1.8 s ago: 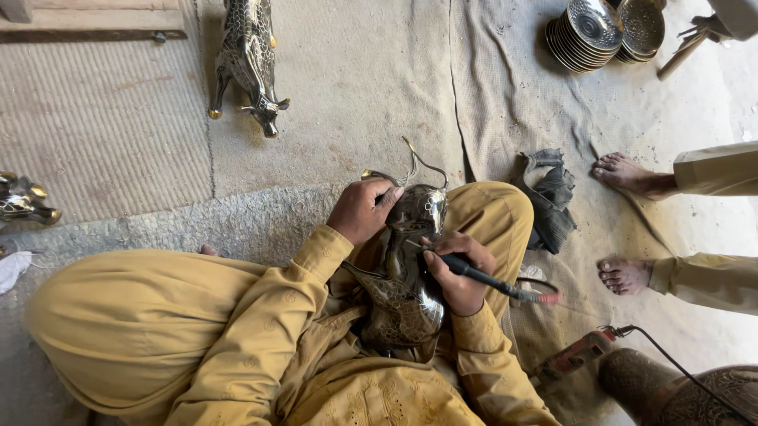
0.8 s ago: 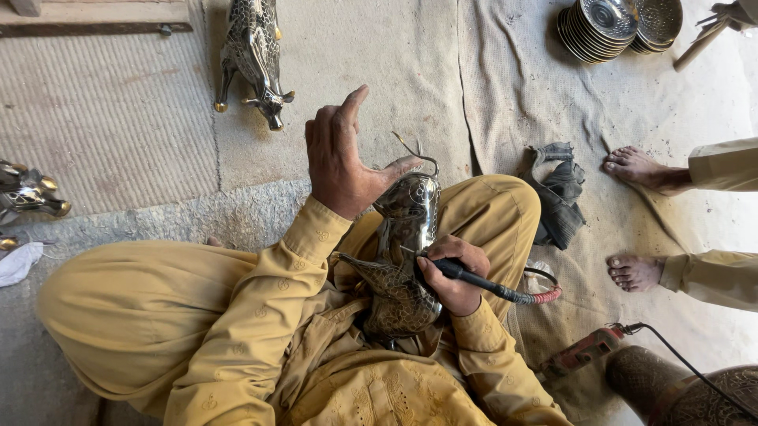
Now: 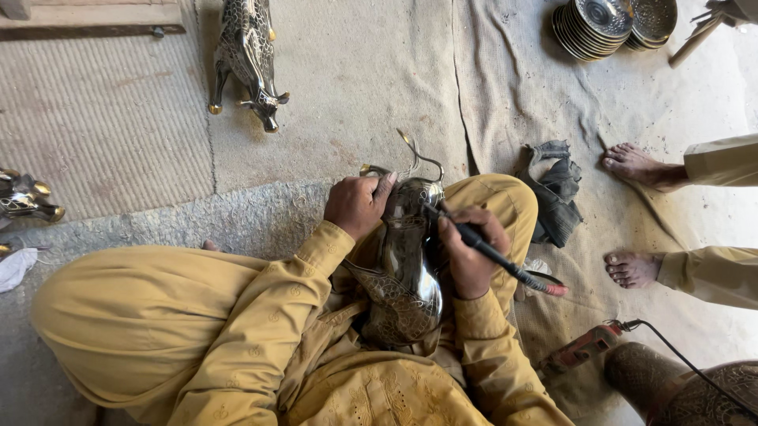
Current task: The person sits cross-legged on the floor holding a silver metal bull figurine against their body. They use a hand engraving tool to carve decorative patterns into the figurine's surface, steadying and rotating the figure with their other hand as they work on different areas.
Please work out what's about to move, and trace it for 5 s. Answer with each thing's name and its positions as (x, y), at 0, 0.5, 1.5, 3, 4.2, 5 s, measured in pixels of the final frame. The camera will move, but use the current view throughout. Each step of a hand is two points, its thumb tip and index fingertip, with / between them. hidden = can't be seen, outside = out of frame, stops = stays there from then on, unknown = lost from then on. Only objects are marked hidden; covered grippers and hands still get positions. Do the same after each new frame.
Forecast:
black engraving pen with red-ended cable: (490, 252) (477, 271) (470, 269) (499, 241) (500, 244) (491, 262)
left hand: (400, 171)/(382, 197) (417, 176)/(379, 125) (400, 113)/(348, 35) (392, 174)/(388, 186) (393, 171)/(389, 189) (401, 215)/(394, 187)
right hand: (446, 215)/(455, 219) (422, 251)/(434, 252) (415, 252)/(426, 252) (449, 206)/(460, 206) (451, 211)/(458, 214) (444, 228)/(459, 228)

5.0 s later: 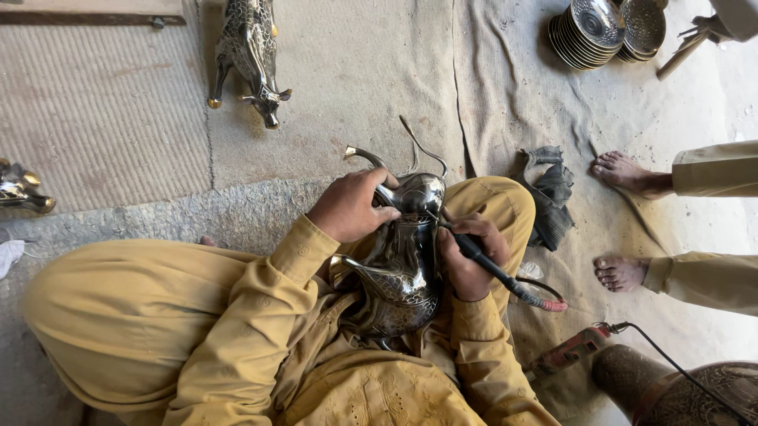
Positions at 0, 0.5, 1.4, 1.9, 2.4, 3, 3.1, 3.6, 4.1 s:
right hand: (442, 229)/(456, 229) (437, 222)/(447, 225) (437, 220)/(446, 224) (435, 217)/(445, 217) (435, 220)/(445, 222) (434, 224)/(445, 225) (436, 221)/(446, 223) (435, 226)/(444, 227) (441, 221)/(451, 223)

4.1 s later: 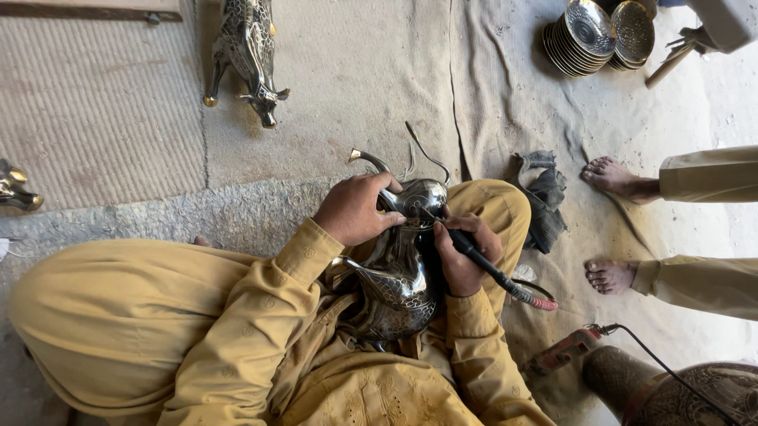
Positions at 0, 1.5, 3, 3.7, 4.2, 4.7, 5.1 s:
silver metal bull figurine: (399, 260) (399, 260) (382, 256) stops
left hand: (403, 223)/(395, 191) (401, 218)/(391, 192) (383, 159)/(360, 197) (373, 158)/(365, 196) stops

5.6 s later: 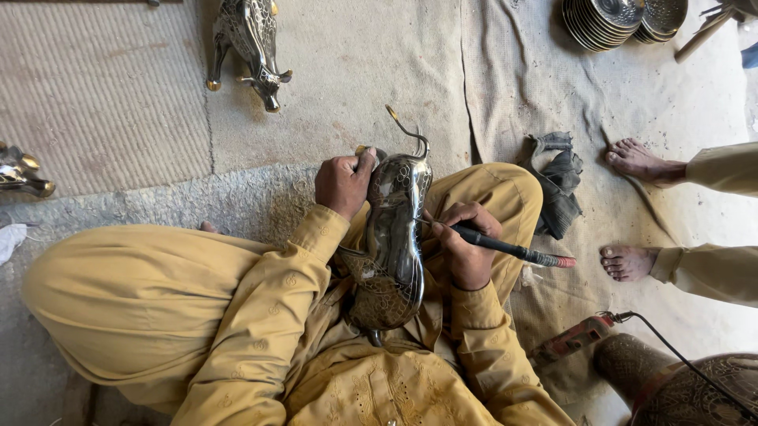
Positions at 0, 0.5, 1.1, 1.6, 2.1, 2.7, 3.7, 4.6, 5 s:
black engraving pen with red-ended cable: (489, 243) (485, 258) (485, 261) (478, 257) (480, 260) (476, 261) (490, 272) (484, 272) (506, 274)
right hand: (439, 225)/(449, 228) (429, 242)/(441, 244) (439, 229)/(447, 231) (429, 229)/(440, 227) (430, 232)/(440, 231) (425, 237)/(433, 237) (446, 246)/(455, 246) (435, 247)/(442, 248) (470, 262)/(484, 259)

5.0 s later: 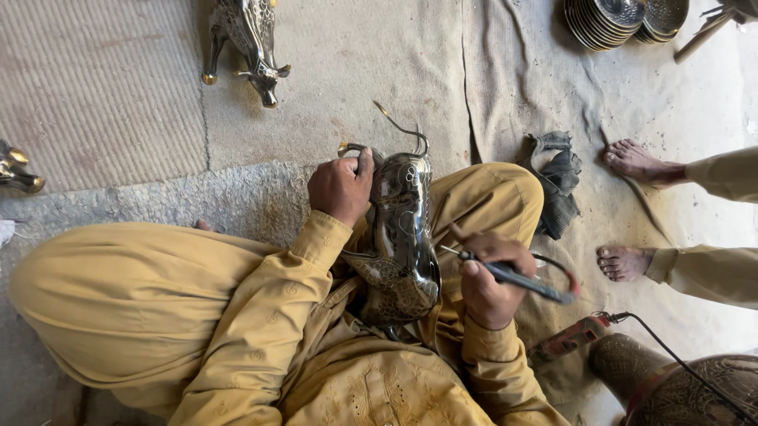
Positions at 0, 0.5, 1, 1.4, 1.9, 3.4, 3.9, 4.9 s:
black engraving pen with red-ended cable: (506, 275) (485, 288) (485, 284) (479, 286) (479, 288) (492, 281) (491, 287) (473, 283)
left hand: (371, 148)/(361, 182) (369, 148)/(361, 184) (370, 150)/(363, 182) (370, 149)/(363, 183) (369, 149)/(362, 182) (366, 148)/(358, 186) (366, 147)/(355, 185) (388, 195)/(359, 178)
right hand: (470, 262)/(484, 259) (436, 254)/(449, 256) (436, 251)/(449, 253) (427, 258)/(439, 259) (425, 268)/(437, 268) (448, 263)/(457, 264) (443, 268)/(455, 273) (431, 250)/(442, 254)

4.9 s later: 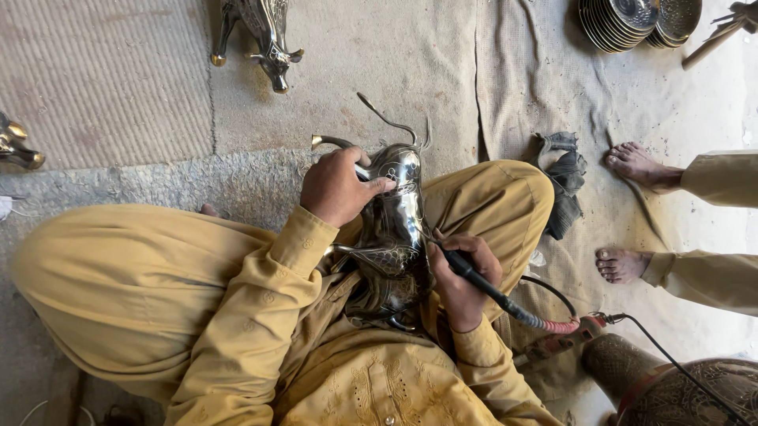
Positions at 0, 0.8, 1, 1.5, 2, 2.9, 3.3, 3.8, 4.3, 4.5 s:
black engraving pen with red-ended cable: (476, 279) (473, 267) (471, 266) (460, 267) (458, 269) (479, 270) (482, 275) (475, 274) stops
left hand: (393, 188)/(365, 169) (402, 187)/(372, 170) (402, 188)/(372, 169) (403, 187)/(374, 170) (402, 187)/(373, 169) (401, 186)/(372, 169) (406, 175)/(378, 172) (379, 149)/(363, 173) (370, 148)/(357, 174) (369, 150)/(356, 175)
right hand: (435, 245)/(446, 249) (430, 230)/(441, 235) (425, 229)/(437, 233) (411, 233)/(424, 233) (407, 241)/(418, 240) (430, 239)/(440, 242) (438, 238)/(448, 243) (432, 237)/(443, 241) (427, 235)/(438, 240) (426, 235)/(437, 241)

